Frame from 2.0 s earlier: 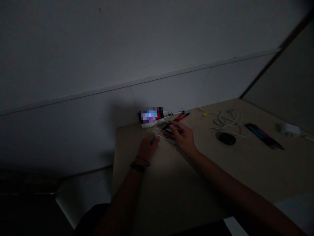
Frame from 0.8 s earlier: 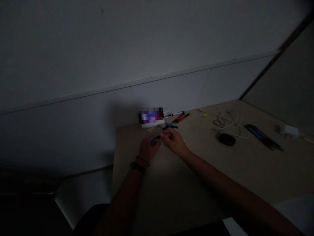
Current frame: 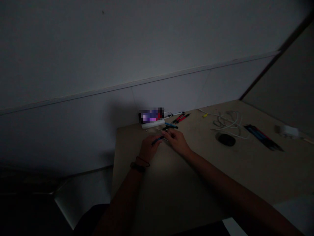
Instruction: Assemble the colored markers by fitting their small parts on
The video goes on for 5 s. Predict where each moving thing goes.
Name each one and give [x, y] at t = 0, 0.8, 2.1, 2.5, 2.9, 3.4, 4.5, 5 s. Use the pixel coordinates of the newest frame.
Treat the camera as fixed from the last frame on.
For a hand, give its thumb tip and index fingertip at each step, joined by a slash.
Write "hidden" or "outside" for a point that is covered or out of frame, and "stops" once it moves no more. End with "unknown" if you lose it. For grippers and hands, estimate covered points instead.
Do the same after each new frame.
left hand: [162, 141]/[162, 137] [160, 139]/[162, 137] [160, 138]/[163, 140] [159, 138]/[162, 141] [159, 138]/[162, 144] [159, 138]/[161, 144] [166, 145]/[164, 139] [164, 143]/[163, 139]
right hand: [162, 132]/[169, 140] [162, 133]/[160, 131] [161, 134]/[162, 133] [161, 134]/[162, 136] [160, 134]/[162, 136] [161, 134]/[161, 137] [166, 143]/[164, 135] [165, 143]/[162, 135]

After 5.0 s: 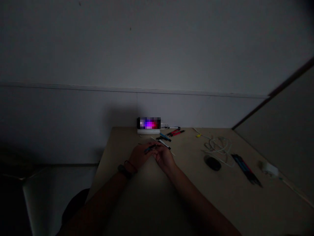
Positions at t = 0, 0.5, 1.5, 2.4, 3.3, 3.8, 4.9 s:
left hand: [155, 151]/[155, 148] [151, 146]/[151, 146] [150, 144]/[150, 145] [154, 148]/[153, 148] [155, 149]/[154, 149] [154, 149]/[155, 147] [151, 148]/[152, 145]
right hand: [156, 152]/[154, 144] [153, 148]/[153, 144] [159, 148]/[163, 151] [162, 145]/[160, 147] [158, 144]/[159, 146] [159, 141]/[159, 148] [157, 142]/[160, 153]

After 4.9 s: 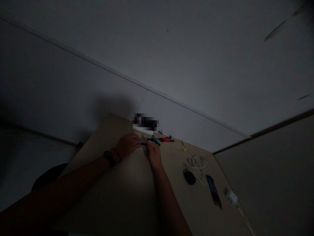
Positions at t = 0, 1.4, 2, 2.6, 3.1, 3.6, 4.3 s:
blue marker: [143, 144] [145, 142] [173, 142] [168, 141] stops
left hand: [141, 145]/[143, 143] [143, 145]/[144, 139] [140, 143]/[142, 143] [141, 143]/[142, 145] [141, 143]/[142, 145] [141, 143]/[142, 145] [136, 141]/[139, 141]
right hand: [148, 141]/[148, 153] [155, 139]/[153, 143] [167, 142]/[172, 139] [164, 145]/[164, 141] [162, 144]/[165, 142] [159, 143]/[161, 138] [162, 144]/[159, 143]

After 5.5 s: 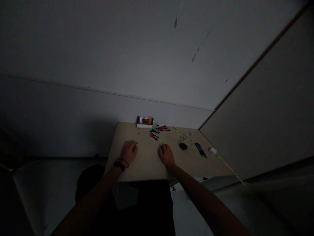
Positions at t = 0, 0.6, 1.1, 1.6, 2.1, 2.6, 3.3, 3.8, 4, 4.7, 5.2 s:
white and black marker: [155, 135] [155, 135] [155, 135] [155, 135] [155, 135] [155, 135] [155, 134] [148, 133] [147, 133] [141, 132] [140, 132]
left hand: [136, 147]/[139, 145] [134, 192]/[146, 181] [138, 174]/[148, 171] [137, 175]/[149, 169] [140, 171]/[150, 167] [148, 143]/[151, 140] [142, 132]/[142, 133] [148, 137]/[150, 135] [148, 136]/[150, 135] [143, 132]/[141, 132] [143, 132]/[139, 128]
right hand: [160, 149]/[160, 146] [143, 192]/[132, 176] [142, 174]/[135, 164] [143, 170]/[140, 161] [142, 167]/[137, 156] [158, 139]/[157, 136] [157, 134]/[157, 135] [151, 134]/[150, 136] [149, 135]/[148, 137] [156, 133]/[155, 134] [148, 138]/[146, 138]

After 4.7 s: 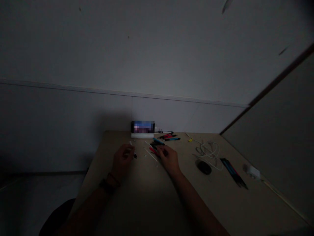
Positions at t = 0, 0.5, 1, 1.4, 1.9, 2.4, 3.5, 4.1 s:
white and black marker: [133, 150] [132, 149] [133, 152] [134, 154] [136, 154] [137, 158] [139, 161] [150, 180]
left hand: [135, 150]/[133, 149] [135, 151]/[130, 142] [136, 153]/[137, 146] [137, 155]/[139, 147] [140, 154]/[142, 150] [141, 158]/[142, 155] [145, 161]/[143, 166] [156, 183]/[160, 179]
right hand: [158, 149]/[156, 149] [147, 157]/[143, 157] [147, 158]/[144, 158] [146, 159]/[142, 160] [146, 155]/[143, 156] [143, 156]/[146, 159] [148, 152]/[151, 155] [152, 148]/[154, 153]

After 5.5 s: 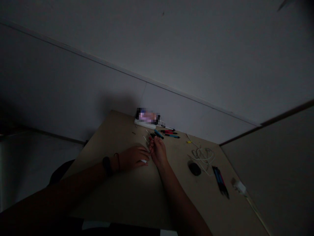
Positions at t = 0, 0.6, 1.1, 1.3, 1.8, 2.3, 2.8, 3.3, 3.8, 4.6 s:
white and black marker: [143, 161] [140, 148] [135, 140] [134, 138] [139, 146] [140, 145] [140, 142] stops
left hand: [148, 166]/[150, 166] [144, 149]/[144, 151] [140, 140]/[144, 137] [139, 138]/[143, 137] [144, 148]/[144, 150] [143, 148]/[141, 153] [143, 145]/[141, 150] stops
right hand: [155, 137]/[154, 141] [155, 137]/[155, 141] [153, 138]/[154, 137] [157, 137]/[157, 138] [146, 144]/[146, 144] [143, 144]/[142, 143] [146, 143]/[144, 140] [147, 141]/[143, 146] stops

